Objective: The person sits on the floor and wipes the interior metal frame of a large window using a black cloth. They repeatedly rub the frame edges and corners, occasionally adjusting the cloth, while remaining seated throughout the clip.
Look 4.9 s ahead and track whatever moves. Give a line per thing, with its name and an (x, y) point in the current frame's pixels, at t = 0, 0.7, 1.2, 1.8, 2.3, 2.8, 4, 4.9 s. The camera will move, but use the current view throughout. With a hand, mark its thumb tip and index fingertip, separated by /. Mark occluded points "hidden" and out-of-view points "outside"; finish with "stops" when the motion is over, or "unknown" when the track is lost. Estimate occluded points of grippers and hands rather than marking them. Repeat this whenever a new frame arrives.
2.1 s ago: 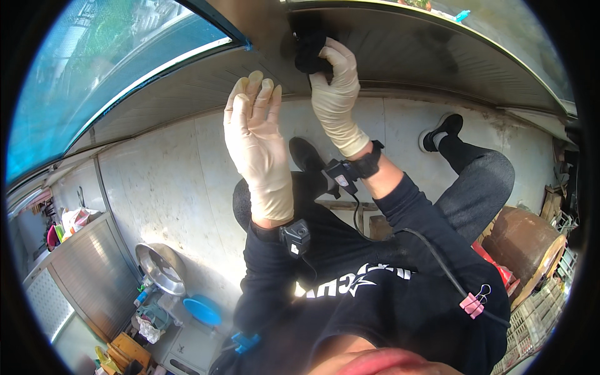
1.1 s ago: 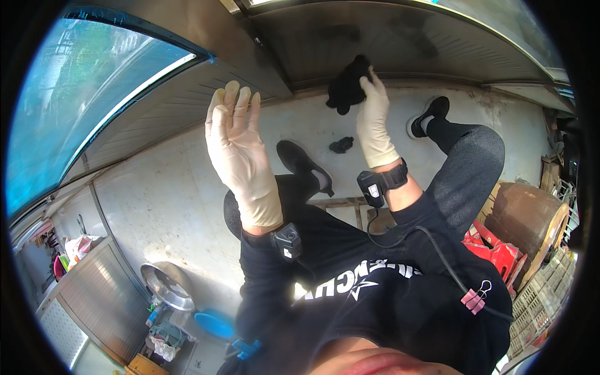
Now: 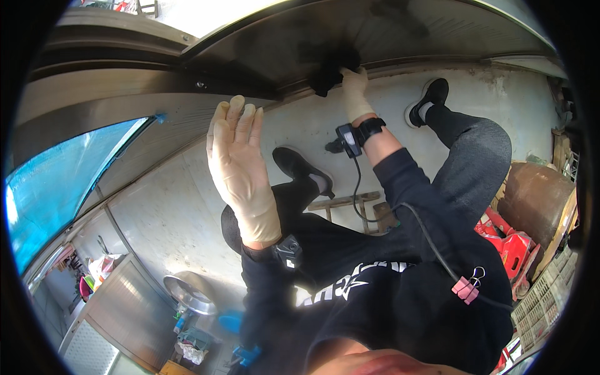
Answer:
black cloth: (332, 72) (361, 64) (370, 30) (400, 44) (375, 66) (428, 35) (490, 36) (489, 33)
left hand: (215, 130)/(225, 106) (241, 112)/(251, 92) (258, 109)/(268, 90) (275, 102)/(286, 88) (287, 99)/(295, 90) (310, 98)/(317, 91) (339, 98)/(344, 94) (344, 98)/(346, 96)
right hand: (338, 63)/(347, 62) (371, 52)/(383, 55) (373, 31)/(389, 29) (408, 39)/(420, 36) (384, 55)/(378, 52) (425, 41)/(443, 37) (494, 30)/(508, 37) (491, 35)/(498, 36)

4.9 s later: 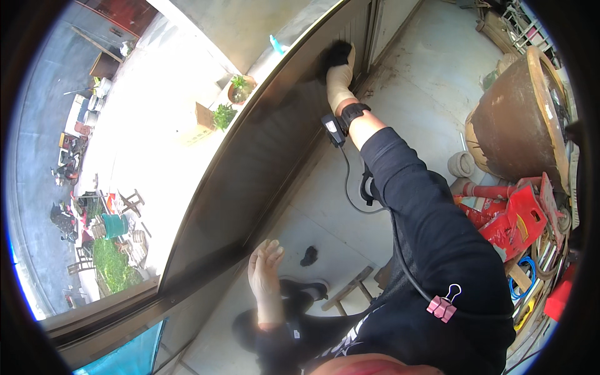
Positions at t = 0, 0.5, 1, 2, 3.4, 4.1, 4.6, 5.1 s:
black cloth: (337, 54) (347, 30) (353, 78) (362, 31) (378, 106) (360, 92) (354, 94) (357, 101)
left hand: (259, 250)/(266, 242) (266, 242)/(274, 235) (277, 240)/(284, 237) (286, 241)/(291, 238) (273, 246)/(278, 240) (286, 227)/(291, 227) (296, 224)/(300, 223) (301, 221)/(306, 218)
right hand: (340, 55)/(346, 46) (351, 38)/(356, 33) (351, 85)/(351, 86) (369, 42)/(382, 30) (379, 86)/(380, 104) (367, 85)/(366, 80) (355, 92)/(357, 87) (361, 93)/(361, 94)

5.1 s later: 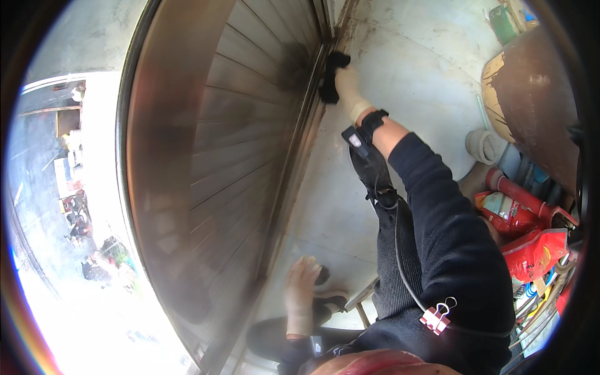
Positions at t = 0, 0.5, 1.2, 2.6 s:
black cloth: (331, 77) (322, 94) (326, 63) (305, 136)
left hand: (297, 269)/(302, 259) (304, 271)/(311, 258) (302, 271)/(310, 259) (317, 273)/(324, 262)
right hand: (333, 66)/(333, 64) (322, 84)/(321, 76) (329, 62)/(333, 43) (316, 140)/(308, 118)

